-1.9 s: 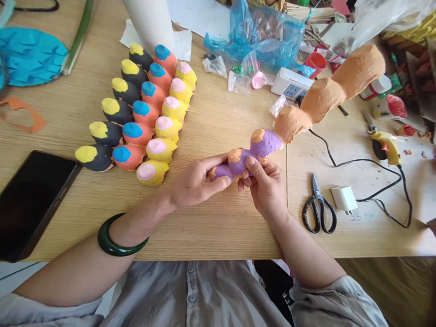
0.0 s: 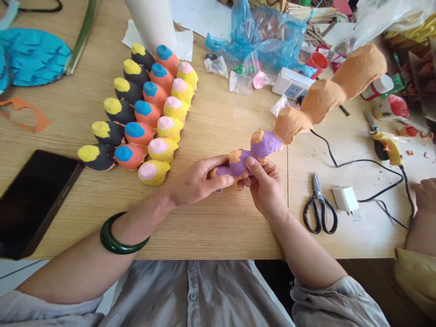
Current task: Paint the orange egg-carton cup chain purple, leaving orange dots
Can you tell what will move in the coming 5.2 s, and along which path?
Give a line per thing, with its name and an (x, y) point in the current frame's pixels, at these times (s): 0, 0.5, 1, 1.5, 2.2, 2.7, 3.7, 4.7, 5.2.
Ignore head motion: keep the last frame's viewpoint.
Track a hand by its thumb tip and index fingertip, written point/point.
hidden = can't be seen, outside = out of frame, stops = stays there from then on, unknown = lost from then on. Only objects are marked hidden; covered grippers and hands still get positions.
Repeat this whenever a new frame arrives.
orange and purple egg-carton cup chain: (281, 135) (282, 142) (282, 137) (280, 137) (282, 133) (278, 130) (232, 99) (226, 109) (224, 113)
small lump of purple clay: hidden hidden hidden hidden hidden hidden (242, 166) (258, 152) (255, 148)
left hand: (234, 178)/(242, 173) (233, 185)/(235, 174) (232, 181)/(235, 175) (232, 177)/(237, 177) (232, 188)/(244, 178) unknown
right hand: (246, 154)/(246, 171) (242, 158)/(243, 172) (244, 157)/(244, 172) (244, 157)/(245, 173) (246, 155)/(245, 170) (252, 152)/(252, 167) (238, 156)/(233, 163) (249, 152)/(248, 150) (256, 136)/(250, 146)

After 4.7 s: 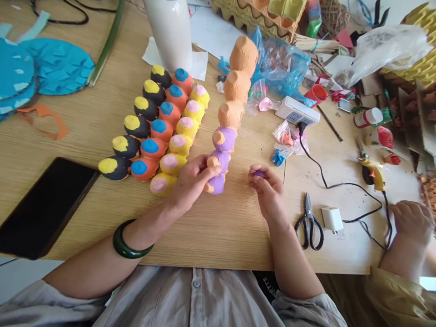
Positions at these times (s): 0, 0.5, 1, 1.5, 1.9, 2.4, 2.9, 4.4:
orange and purple egg-carton cup chain: (234, 136) (231, 138) (222, 157) (226, 157) (228, 160) (226, 169) stops
small lump of purple clay: (258, 174) (257, 172) (245, 175) (240, 172) (246, 173) (240, 181) (241, 184) (238, 187)
right hand: (250, 175)/(250, 171) (259, 164)/(252, 168) (244, 166)/(239, 173) (237, 168)/(235, 169) (243, 172)/(241, 169) (243, 172)/(238, 189) (244, 174)/(236, 183) (244, 179)/(234, 195)

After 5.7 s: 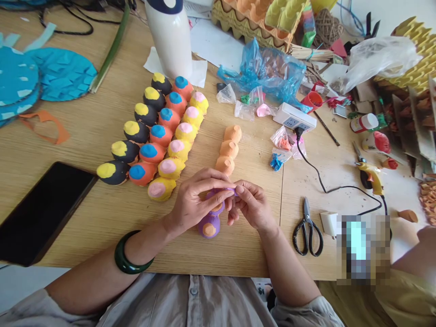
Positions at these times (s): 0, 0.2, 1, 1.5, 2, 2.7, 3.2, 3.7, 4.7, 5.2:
orange and purple egg-carton cup chain: (223, 173) (223, 173) (223, 173) (223, 173) (223, 173) (223, 173) (222, 173) (222, 172) (223, 181) (225, 187)
small lump of purple clay: (234, 191) (233, 192) (233, 191) (239, 188) (247, 185) (247, 186) (242, 177) (242, 174) (239, 179) (246, 191)
left hand: (233, 191)/(235, 187) (233, 191)/(234, 186) (236, 194)/(236, 187) (224, 179)/(225, 181) (219, 173)/(227, 182) (219, 172)/(225, 182) (216, 168)/(217, 154) (215, 168)/(216, 155) (221, 172)/(217, 160) (223, 178)/(224, 160)
right hand: (236, 185)/(230, 199) (235, 186)/(228, 195) (236, 187)/(229, 198) (239, 180)/(235, 185) (239, 181)/(238, 180) (236, 182)/(233, 182) (237, 174)/(235, 175) (238, 172)/(236, 173) (236, 176)/(235, 177) (236, 186)/(230, 184)

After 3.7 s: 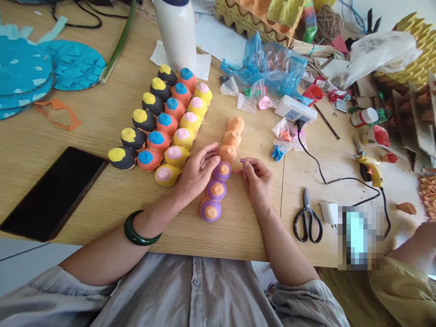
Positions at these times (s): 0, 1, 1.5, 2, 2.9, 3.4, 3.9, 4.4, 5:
orange and purple egg-carton cup chain: (225, 162) (226, 170) (228, 175) (227, 175) (227, 176) (227, 176) (228, 179) (229, 177) (227, 182)
small lump of purple clay: (245, 162) (243, 166) (250, 176) (243, 180) (243, 181) (244, 181) (254, 170) (243, 179) hidden
left hand: (219, 157)/(219, 145) (225, 160)/(221, 149) (227, 164)/(228, 149) (230, 170)/(232, 149) (230, 172)/(231, 148) (235, 178)/(233, 147) (234, 172)/(231, 148) (234, 172)/(235, 148) (236, 177)/(238, 153)
right hand: (242, 160)/(239, 162) (240, 162)/(238, 166) (239, 171)/(234, 170) (238, 175)/(227, 170) (238, 175)/(224, 171) (237, 174)/(225, 168) (244, 165)/(244, 169) (238, 166)/(234, 166) (234, 176)/(234, 168)

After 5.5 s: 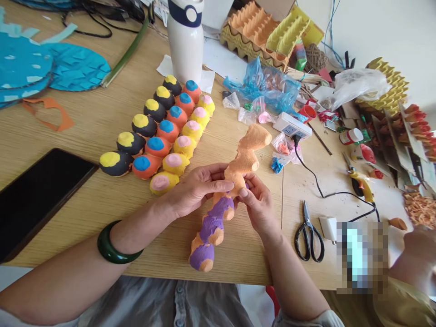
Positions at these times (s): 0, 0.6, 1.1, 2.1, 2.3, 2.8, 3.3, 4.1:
orange and purple egg-carton cup chain: (229, 193) (225, 195) (221, 196) (226, 192) (225, 194) (216, 198) (222, 194) (224, 196)
left hand: (240, 184)/(244, 177) (238, 171)/(230, 181) (238, 173)/(229, 182) (239, 184)/(246, 169) (238, 182)/(241, 168) (235, 178)/(230, 180) (241, 181)/(239, 180) (240, 177)/(242, 176)
right hand: (238, 187)/(237, 178) (235, 185)/(234, 179) (229, 187)/(230, 182) (238, 182)/(236, 179) (236, 187)/(236, 180) (222, 193)/(228, 182) (228, 190)/(232, 181) (236, 183)/(235, 182)

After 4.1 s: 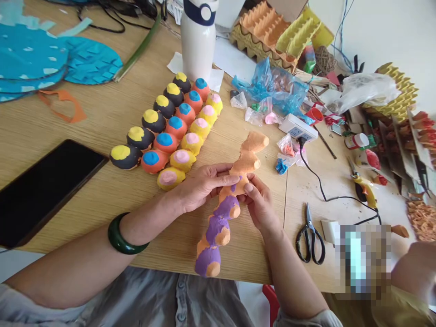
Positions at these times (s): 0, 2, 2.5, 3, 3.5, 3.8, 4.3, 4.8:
orange and purple egg-carton cup chain: (231, 194) (224, 183) (223, 187) (221, 191) stops
small lump of purple clay: hidden (261, 180) (251, 179) (247, 188) stops
left hand: (248, 177)/(248, 176) (239, 179)/(237, 164) (234, 180)/(231, 155) (243, 185)/(246, 185) (244, 186)/(250, 182) (243, 183)/(249, 181) (247, 187)/(250, 181) (239, 174)/(240, 177)
right hand: (243, 182)/(240, 181) (241, 180)/(244, 184) (257, 174)/(244, 178) (252, 179)/(240, 176) (252, 180)/(242, 197) (249, 184)/(239, 190) (250, 184)/(240, 194) (248, 180)/(243, 185)

